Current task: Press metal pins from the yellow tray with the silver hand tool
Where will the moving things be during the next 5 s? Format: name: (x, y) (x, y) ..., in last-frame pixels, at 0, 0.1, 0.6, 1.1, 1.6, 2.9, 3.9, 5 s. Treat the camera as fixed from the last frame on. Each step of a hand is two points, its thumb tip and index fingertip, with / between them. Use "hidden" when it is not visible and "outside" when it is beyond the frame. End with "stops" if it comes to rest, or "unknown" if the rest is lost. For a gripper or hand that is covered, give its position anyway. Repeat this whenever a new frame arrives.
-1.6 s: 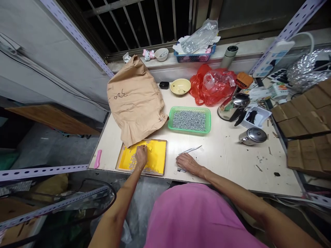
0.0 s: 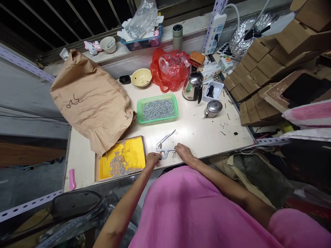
left hand: (162, 155)/(160, 158) (163, 156)/(160, 158) (162, 155)/(160, 158) (162, 156)/(161, 157) (161, 155)/(161, 156) (164, 156)/(161, 158) (164, 157)/(162, 159) (167, 161)/(165, 164)
right hand: (179, 150)/(177, 151) (179, 150)/(176, 151) (180, 150)/(176, 151) (181, 150)/(176, 150) (181, 149)/(176, 149) (180, 149)/(176, 149) (174, 150)/(167, 137) (175, 153)/(169, 140)

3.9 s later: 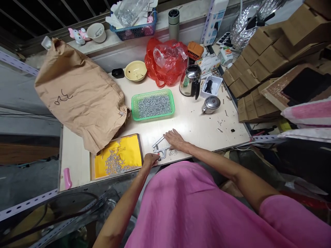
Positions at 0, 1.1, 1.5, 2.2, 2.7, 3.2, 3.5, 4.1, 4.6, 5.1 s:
silver hand press pliers: (160, 147) (163, 150) (163, 150) (170, 146) (168, 140) (167, 139) (162, 143) (163, 141) (161, 148) (161, 148)
left hand: (160, 156)/(158, 158) (164, 159)/(161, 162) (162, 157)/(160, 159) (171, 149)/(172, 141) (169, 140)/(169, 139) (168, 143)/(170, 136) (174, 153)/(175, 145) (168, 165)/(171, 159) (130, 169)/(126, 163) (109, 148)/(98, 142)
right hand: (170, 148)/(163, 135) (171, 151)/(165, 138) (171, 150)/(168, 142) (175, 148)/(172, 141) (173, 136)/(172, 137) (172, 142)/(170, 133) (173, 132)/(172, 132) (157, 154)/(158, 155) (146, 140)/(145, 141) (148, 132)/(143, 126)

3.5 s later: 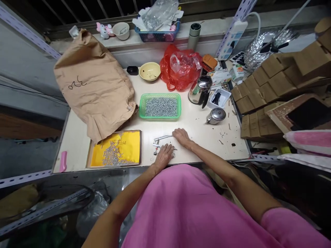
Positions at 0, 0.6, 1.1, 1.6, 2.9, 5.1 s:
large brown paper bag: (95, 86) (95, 86) (95, 86) (95, 86) (80, 89) hidden
left hand: (173, 156)/(175, 148) (165, 166)/(169, 161) (127, 163)/(124, 156) (112, 139)/(102, 130) (27, 85)/(35, 85) (117, 150)/(106, 150)
right hand: (176, 135)/(174, 134) (156, 153)/(157, 154) (149, 137)/(147, 138) (152, 130)/(148, 124) (96, 81)/(94, 81) unknown

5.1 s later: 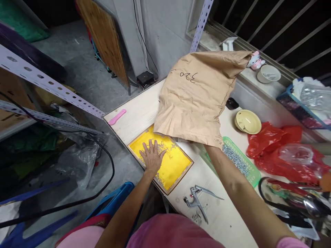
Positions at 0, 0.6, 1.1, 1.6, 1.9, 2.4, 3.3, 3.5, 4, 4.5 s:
handful of metal pins: hidden (170, 157) (167, 159) (178, 165) hidden hidden hidden hidden hidden hidden
left hand: (164, 152)/(156, 141) (164, 149)/(158, 138) (161, 152)/(159, 143) (171, 161)/(172, 160) (176, 159)/(176, 160) (179, 174)/(178, 172) (173, 167)/(172, 163) (172, 162)/(169, 157) (179, 169)/(178, 168) (177, 175)/(172, 177)

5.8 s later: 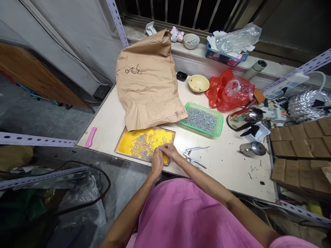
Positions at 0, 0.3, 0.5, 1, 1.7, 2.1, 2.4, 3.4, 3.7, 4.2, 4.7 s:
left hand: (160, 150)/(162, 153) (162, 149)/(163, 154) (162, 149)/(162, 154) (159, 151)/(159, 152) (163, 151)/(161, 152) (161, 149)/(158, 149) (157, 149)/(157, 149) (167, 152)/(165, 154) (149, 152)/(146, 151) (149, 151)/(147, 150) (156, 147)/(154, 147)
right hand: (159, 147)/(161, 149) (161, 148)/(163, 152) (161, 148)/(164, 153) (163, 140)/(163, 140) (159, 152)/(163, 154) (164, 148)/(162, 146) (167, 144)/(164, 142) (165, 149)/(163, 150) (166, 149)/(164, 145) (162, 147)/(160, 149) (154, 145)/(156, 148)

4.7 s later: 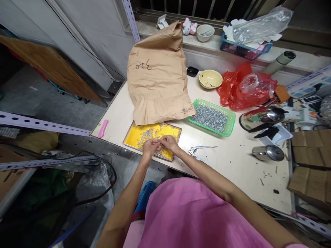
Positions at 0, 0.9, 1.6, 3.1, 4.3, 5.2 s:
left hand: (161, 142)/(159, 142) (156, 146)/(159, 145) (154, 146)/(154, 150) (149, 144)/(150, 146) (149, 147)/(147, 147) (148, 145)/(146, 144)
right hand: (159, 140)/(160, 143) (160, 145)/(159, 146) (157, 144)/(154, 145) (168, 142)/(166, 142) (165, 142)/(163, 143) (149, 155)/(152, 143)

